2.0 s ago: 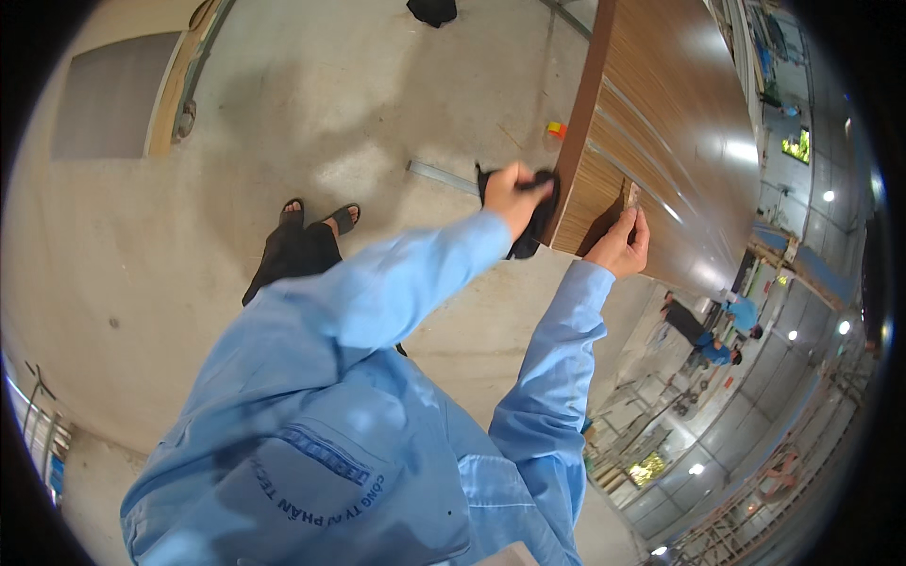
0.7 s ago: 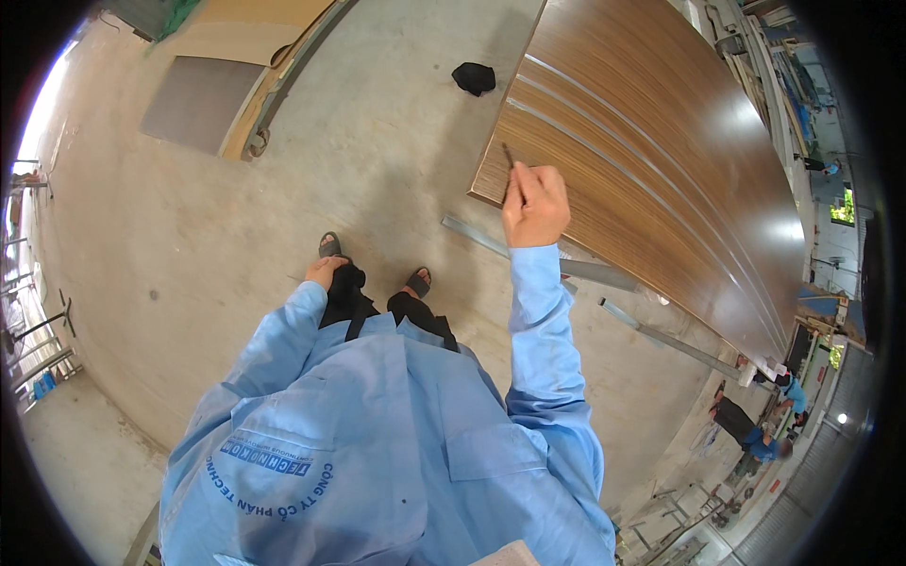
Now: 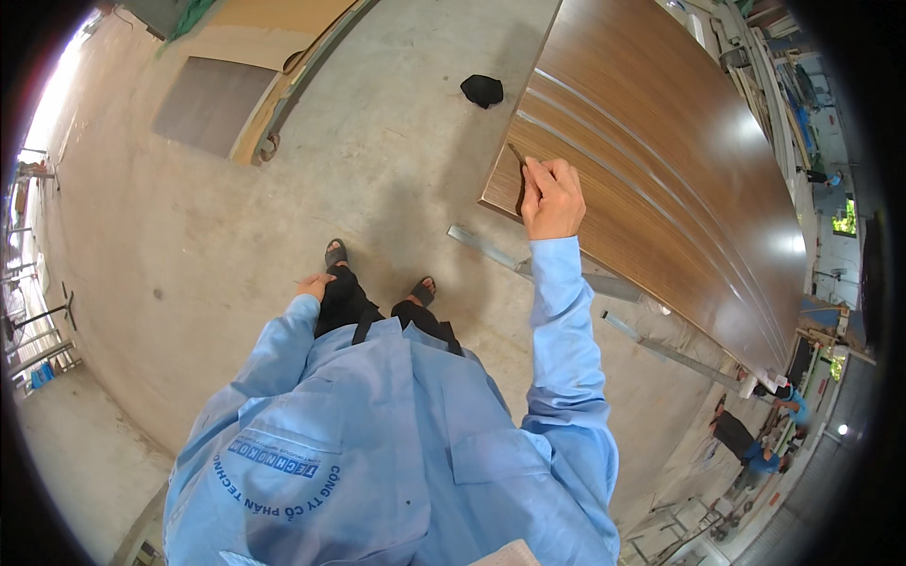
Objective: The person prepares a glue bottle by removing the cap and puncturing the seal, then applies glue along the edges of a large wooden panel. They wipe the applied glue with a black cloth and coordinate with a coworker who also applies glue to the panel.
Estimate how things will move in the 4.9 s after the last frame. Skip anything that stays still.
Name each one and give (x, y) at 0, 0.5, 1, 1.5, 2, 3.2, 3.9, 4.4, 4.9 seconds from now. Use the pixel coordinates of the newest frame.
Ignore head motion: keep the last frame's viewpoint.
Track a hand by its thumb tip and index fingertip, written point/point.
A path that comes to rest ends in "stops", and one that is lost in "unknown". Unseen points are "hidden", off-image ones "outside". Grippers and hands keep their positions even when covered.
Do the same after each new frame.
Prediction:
black cloth: (337, 287) (361, 292) (347, 280) (344, 283) (341, 284) (342, 280) (462, 215) (438, 171) (444, 209)
small metal scraper blade: (517, 156) (505, 193) (521, 146) hidden hidden (511, 174) (523, 182) (498, 180) (488, 190)
left hand: (327, 276)/(332, 278) (349, 278)/(353, 281) (341, 279)/(345, 282) (339, 283)/(342, 288) (334, 281)/(337, 285) (335, 277)/(334, 283) (485, 180)/(490, 191) (474, 168)/(478, 157) (448, 168)/(456, 167)
right hand: (527, 178)/(526, 166) (528, 177)/(513, 171) (537, 164)/(526, 157) (538, 165)/(518, 158) (536, 173)/(516, 167) (521, 206)/(508, 192) (530, 194)/(531, 184) (513, 192)/(505, 189) (510, 190)/(512, 183)

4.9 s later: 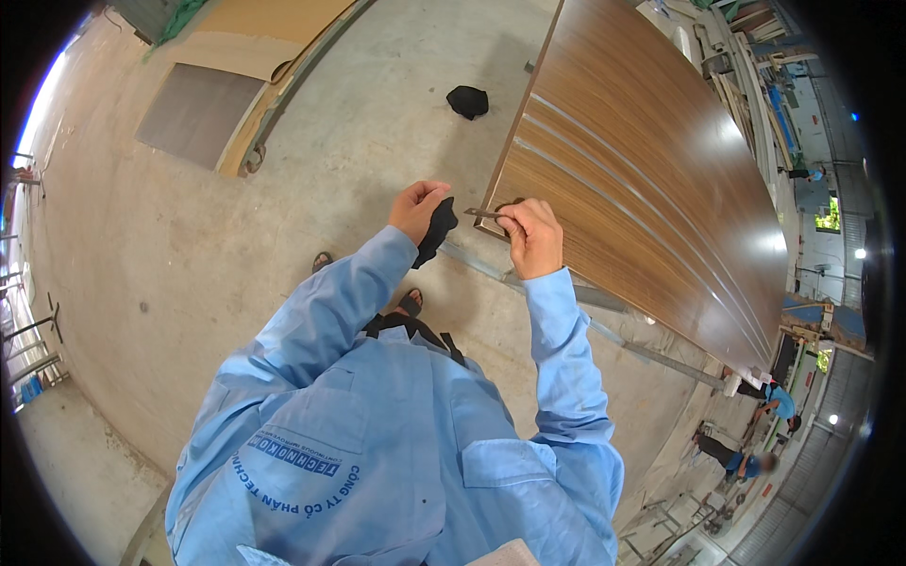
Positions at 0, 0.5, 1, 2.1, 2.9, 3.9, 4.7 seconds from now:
black cloth: (437, 229) (403, 257) (387, 271) (440, 178) (569, 182) (651, 445) (617, 461)
small metal scraper blade: (483, 214) (491, 170) (482, 217) (573, 191) hidden hidden hidden
left hand: (441, 189)/(449, 187) (399, 226)/(407, 228) (385, 242)/(395, 245) (500, 171)/(476, 149) (626, 133)/(635, 135) (696, 362)/(676, 398) (630, 434)/(628, 434)
right hand: (504, 214)/(506, 207) (514, 191)/(513, 191) (505, 207)/(506, 202) (574, 207)/(578, 205) (584, 210)/(589, 206) (658, 452)/(659, 433) (628, 456)/(611, 454)

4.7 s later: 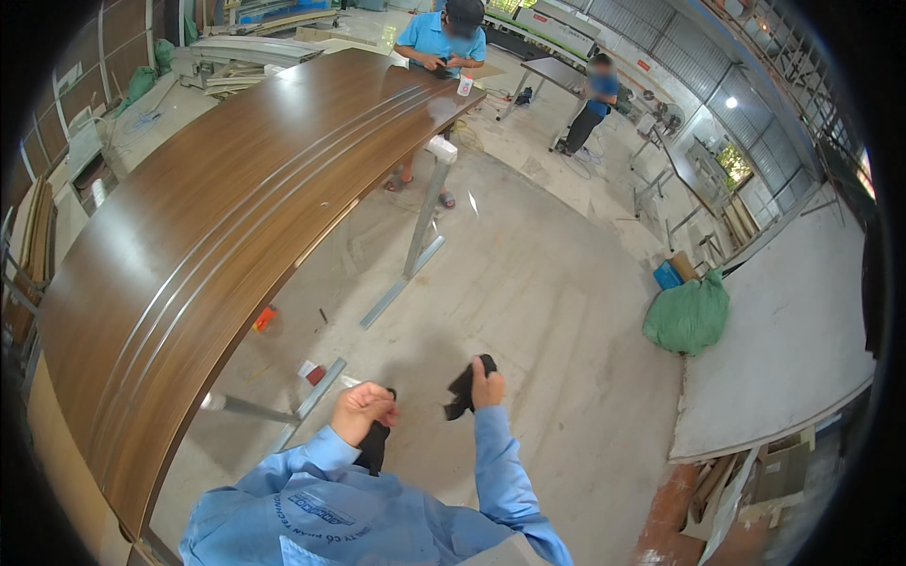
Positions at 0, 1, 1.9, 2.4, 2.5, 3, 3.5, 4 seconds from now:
black cloth: (466, 386) (299, 170) hidden hidden hidden hidden hidden hidden
left hand: (388, 402)/(390, 403) (490, 259)/(494, 264) (560, 186)/(566, 195) (599, 183)/(600, 190) (603, 183)/(605, 190) (643, 150)/(645, 158) (668, 117)/(674, 117) (685, 131)/(689, 128)
right hand: (473, 357)/(473, 372) (498, 265)/(501, 262) (568, 191)/(567, 187) (600, 191)/(601, 192) (607, 189)/(607, 190) (635, 196)/(634, 202) (644, 254)/(642, 254) (651, 209)/(648, 212)

